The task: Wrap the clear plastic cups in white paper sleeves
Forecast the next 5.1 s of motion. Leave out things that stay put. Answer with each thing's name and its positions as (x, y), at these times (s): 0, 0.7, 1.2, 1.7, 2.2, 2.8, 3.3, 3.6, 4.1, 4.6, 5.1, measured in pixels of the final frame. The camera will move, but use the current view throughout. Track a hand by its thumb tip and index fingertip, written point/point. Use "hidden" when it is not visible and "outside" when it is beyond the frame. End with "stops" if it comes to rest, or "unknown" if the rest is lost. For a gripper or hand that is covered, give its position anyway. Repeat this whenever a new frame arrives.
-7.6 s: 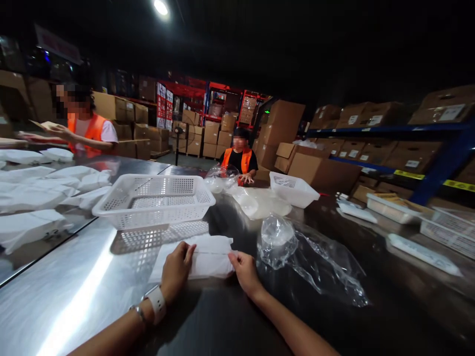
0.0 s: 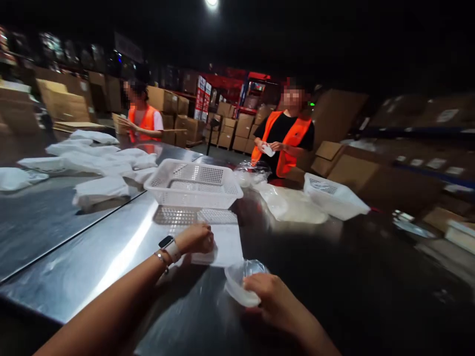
white paper sleeve: (224, 244) (221, 246) (235, 254) (252, 248) (256, 251) (256, 251) (256, 251) (255, 249) (260, 270) (257, 283) (256, 293)
clear plastic cup: (244, 282) (253, 278) (231, 289) hidden hidden hidden hidden hidden hidden hidden hidden
left hand: (208, 246)/(210, 247) (209, 241)/(207, 247) (222, 244)/(234, 243) (246, 288)/(262, 291) (238, 280)/(241, 272) (244, 275)/(239, 277) (242, 273)/(236, 267) (242, 274)/(235, 263) (239, 281)/(233, 272) (217, 281)/(240, 267) (273, 276)/(285, 269)
right hand: (242, 309)/(242, 297) (260, 294)/(262, 299) (245, 315)/(235, 301) unknown

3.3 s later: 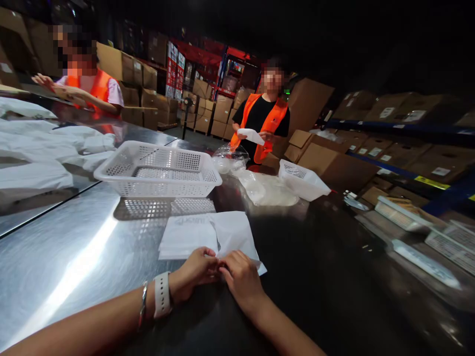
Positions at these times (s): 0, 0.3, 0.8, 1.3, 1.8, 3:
white paper sleeve: (236, 237) (235, 236) (240, 256) (237, 269) (235, 278) (242, 289)
left hand: (222, 262)/(215, 256) (222, 262)/(214, 252) (219, 270)/(213, 262) (196, 274)/(220, 257) (253, 260)/(263, 251) (220, 315)/(236, 323)
right hand: (223, 268)/(220, 268) (223, 265)/(217, 268) outside outside (271, 317)/(259, 310) (270, 336)/(261, 331)

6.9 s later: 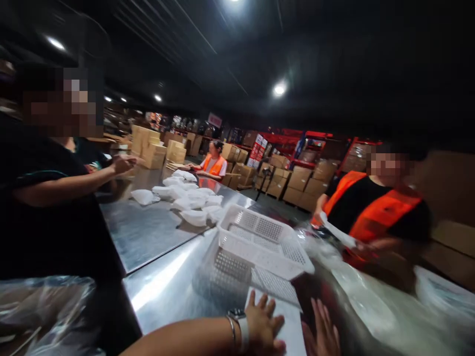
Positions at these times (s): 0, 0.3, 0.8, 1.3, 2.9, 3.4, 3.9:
large white paper sheet: (286, 326) (280, 339) (275, 336) (276, 337) outside outside hidden
small white paper sheet: (276, 287) (276, 287) (258, 282) (259, 284) (285, 329) outside hidden
left hand: (288, 350)/(289, 323) (281, 350)/(280, 322) (272, 338)/(271, 313) (272, 338)/(271, 313) (267, 339)/(271, 318) outside unknown

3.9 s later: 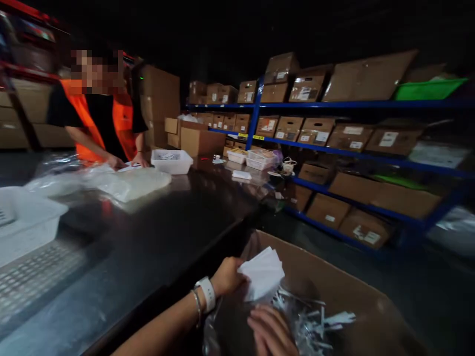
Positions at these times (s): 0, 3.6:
left hand: (250, 281)/(244, 280) (35, 282)/(56, 266)

